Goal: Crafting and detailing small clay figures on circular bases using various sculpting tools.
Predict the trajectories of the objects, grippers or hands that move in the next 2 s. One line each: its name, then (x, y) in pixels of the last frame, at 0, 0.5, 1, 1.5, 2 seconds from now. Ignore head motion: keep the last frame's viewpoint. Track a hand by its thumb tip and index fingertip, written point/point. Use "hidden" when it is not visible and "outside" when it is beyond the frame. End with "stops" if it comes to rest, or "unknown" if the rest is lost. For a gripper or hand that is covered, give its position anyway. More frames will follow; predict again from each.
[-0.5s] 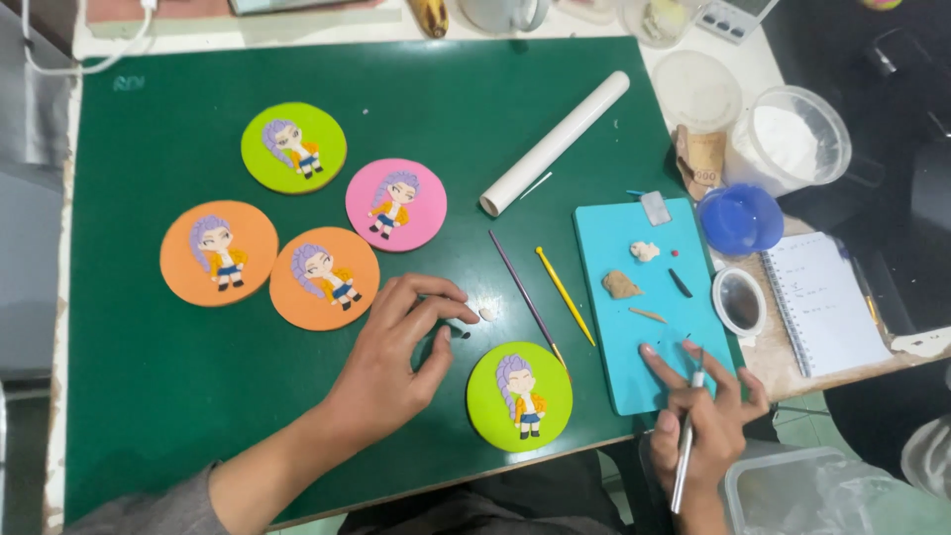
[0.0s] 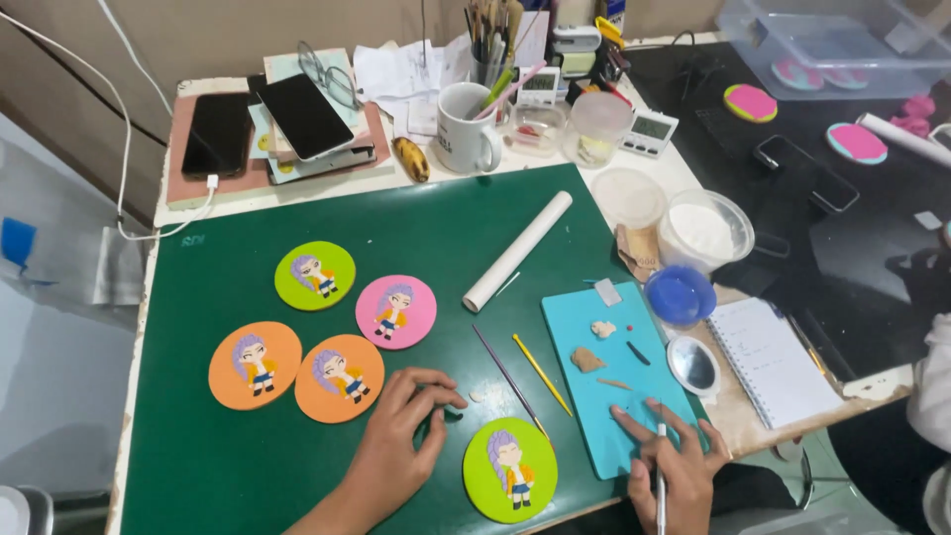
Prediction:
silver craft knife: (661, 483) (658, 459) (682, 474) (659, 504) (668, 508)
left hand: (443, 411)/(461, 408) (443, 425)/(464, 426) (444, 433)/(465, 433) (442, 430)/(458, 434) (448, 452)/(462, 437)
right hand: (638, 452)/(641, 472) (635, 457)/(616, 424) (666, 467)/(637, 439) (628, 479)/(637, 496) (647, 479)/(643, 486)

